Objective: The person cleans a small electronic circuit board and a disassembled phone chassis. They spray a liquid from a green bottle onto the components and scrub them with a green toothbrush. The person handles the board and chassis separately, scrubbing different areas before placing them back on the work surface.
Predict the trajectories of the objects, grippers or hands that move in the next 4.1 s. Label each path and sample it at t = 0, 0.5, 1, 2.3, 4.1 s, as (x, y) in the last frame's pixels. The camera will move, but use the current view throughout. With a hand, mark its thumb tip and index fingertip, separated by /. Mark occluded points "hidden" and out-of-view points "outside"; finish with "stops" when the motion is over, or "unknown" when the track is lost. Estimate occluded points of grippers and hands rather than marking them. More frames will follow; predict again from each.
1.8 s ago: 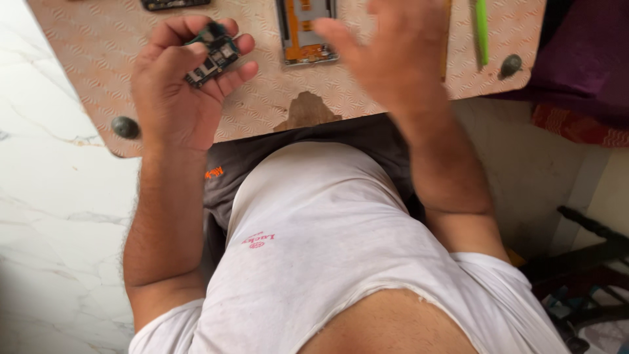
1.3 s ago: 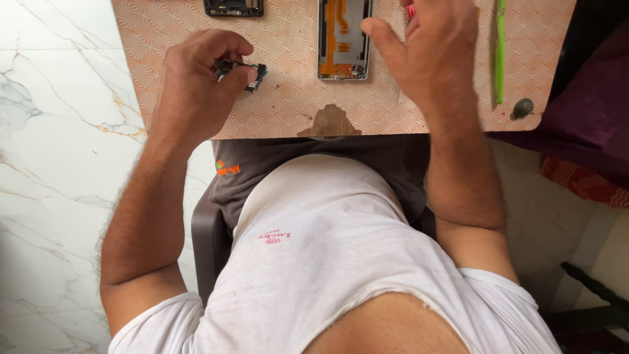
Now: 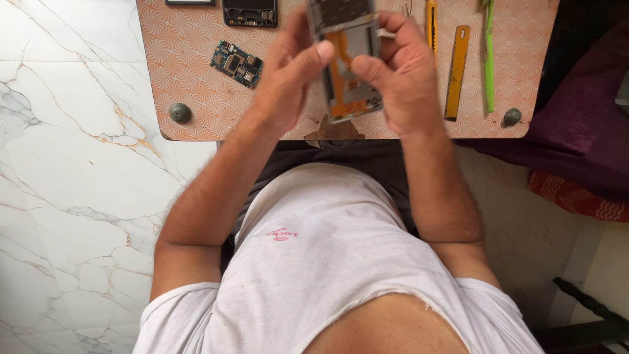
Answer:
phone chassis with orange flex cables: (346, 55) (314, 58) (299, 76) (311, 87) hidden
green spray bottle: hidden hidden hidden (391, 99) (374, 133)
left hand: (327, 50)/(329, 11) (309, 48)/(330, 6) (273, 39)/outside (287, 16)/(336, 22) unknown
right hand: (353, 56)/(365, 11) outside unknown

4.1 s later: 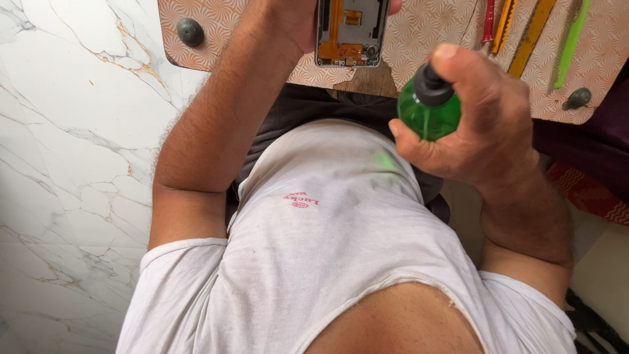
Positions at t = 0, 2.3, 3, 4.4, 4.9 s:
phone chassis with orange flex cables: hidden (363, 50) (370, 59) (370, 72) (372, 77)
green toothbrush: (574, 35) hidden (449, 35) (475, 20) (444, 20)
right hand: (399, 120)/(454, 59) outside/(580, 12) (462, 51)/(451, 39) (488, 48)/(487, 24) (466, 39)/(457, 24)

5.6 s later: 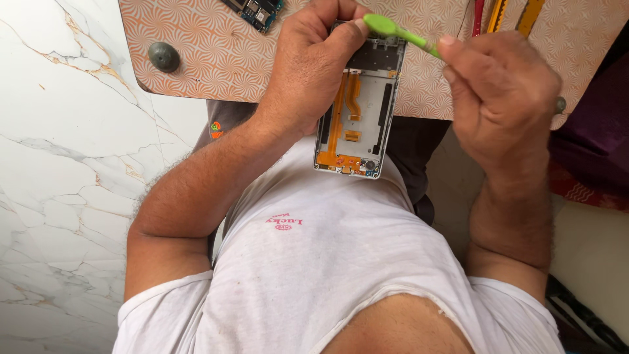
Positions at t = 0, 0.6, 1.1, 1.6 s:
green toothbrush: (432, 48) (444, 44) (442, 45) (450, 36)
left hand: (361, 24)/(373, 30) (365, 16)/(375, 24) (372, 15)/(380, 26) (372, 15)/(383, 22)

